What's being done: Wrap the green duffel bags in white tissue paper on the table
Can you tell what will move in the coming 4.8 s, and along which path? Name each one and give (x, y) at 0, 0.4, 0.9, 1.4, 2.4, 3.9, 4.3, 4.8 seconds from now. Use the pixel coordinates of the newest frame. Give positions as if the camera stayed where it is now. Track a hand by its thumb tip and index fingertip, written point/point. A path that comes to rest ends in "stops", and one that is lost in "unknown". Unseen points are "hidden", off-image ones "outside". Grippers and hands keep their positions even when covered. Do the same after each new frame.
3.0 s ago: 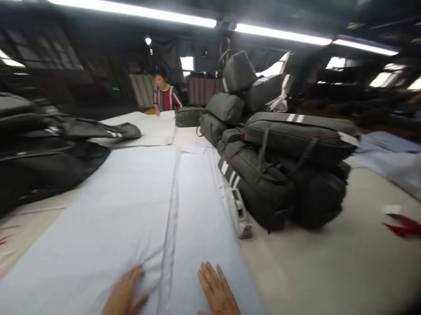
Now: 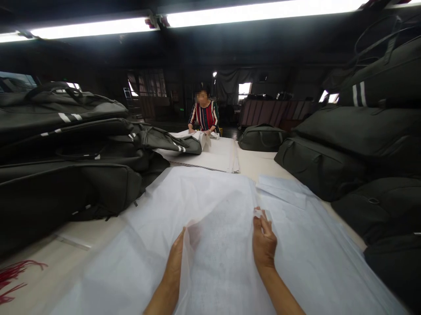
white tissue paper sheet: (155, 249) (153, 256) (171, 243) (175, 245) (167, 252) (172, 248) stops
left hand: (187, 225)/(196, 221) (194, 232)/(201, 225) (213, 266)/(221, 256) (211, 278)/(215, 275) (214, 247)/(212, 221) (224, 238)/(222, 222) (217, 231)/(222, 226) (216, 227)/(221, 222)
right hand: (255, 218)/(255, 210) (245, 216)/(249, 203) (234, 230)/(238, 217) (243, 227)/(246, 214) (227, 245)/(231, 227) (234, 235)/(237, 221) (232, 239)/(236, 223) (230, 242)/(234, 225)

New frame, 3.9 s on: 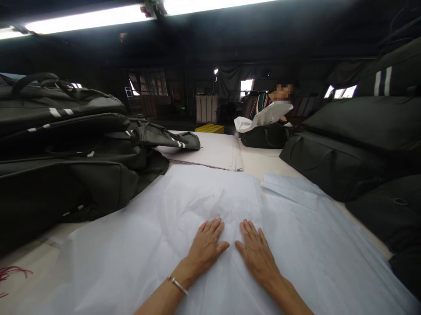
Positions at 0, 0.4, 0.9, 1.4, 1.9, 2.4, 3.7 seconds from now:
left hand: (227, 242)/(225, 224) (219, 235)/(225, 229) (218, 230)/(223, 224) (221, 233)/(228, 227) (224, 241)/(228, 237) (224, 241)/(231, 236) (228, 248)/(232, 233)
right hand: (238, 239)/(241, 223) (235, 243)/(240, 225) (234, 247)/(238, 228) (233, 248)/(238, 229) (234, 247)/(239, 229) (238, 233)/(242, 219) (233, 233)/(238, 217)

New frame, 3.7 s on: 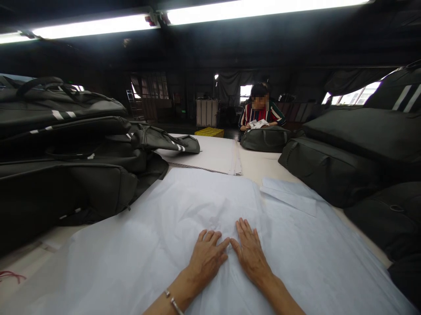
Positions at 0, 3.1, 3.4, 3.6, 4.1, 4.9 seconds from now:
left hand: (227, 255)/(231, 240) (229, 258)/(231, 239) (231, 260)/(231, 239) (232, 261)/(231, 239) stops

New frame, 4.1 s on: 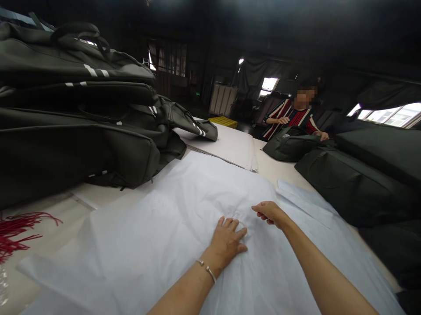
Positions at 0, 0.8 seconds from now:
right hand: (251, 209)/(257, 212) (256, 212)/(272, 202)

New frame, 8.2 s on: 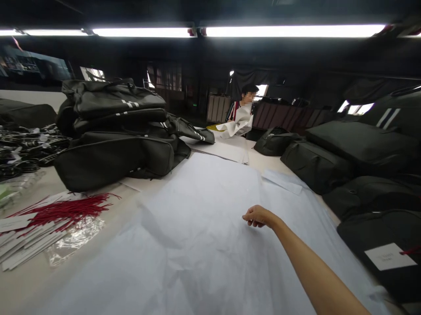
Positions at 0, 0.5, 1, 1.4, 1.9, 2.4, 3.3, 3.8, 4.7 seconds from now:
right hand: (242, 216)/(248, 220) (245, 223)/(255, 220) outside outside unknown

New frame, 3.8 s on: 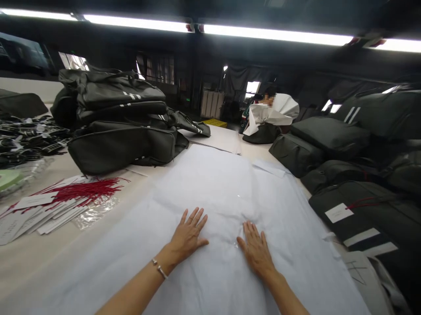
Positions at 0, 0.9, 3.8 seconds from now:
white tissue paper sheet: (181, 241) (181, 241) (169, 294)
left hand: (208, 240)/(208, 216) outside/(196, 283) outside
right hand: (240, 236)/(245, 223) outside/(245, 311) unknown

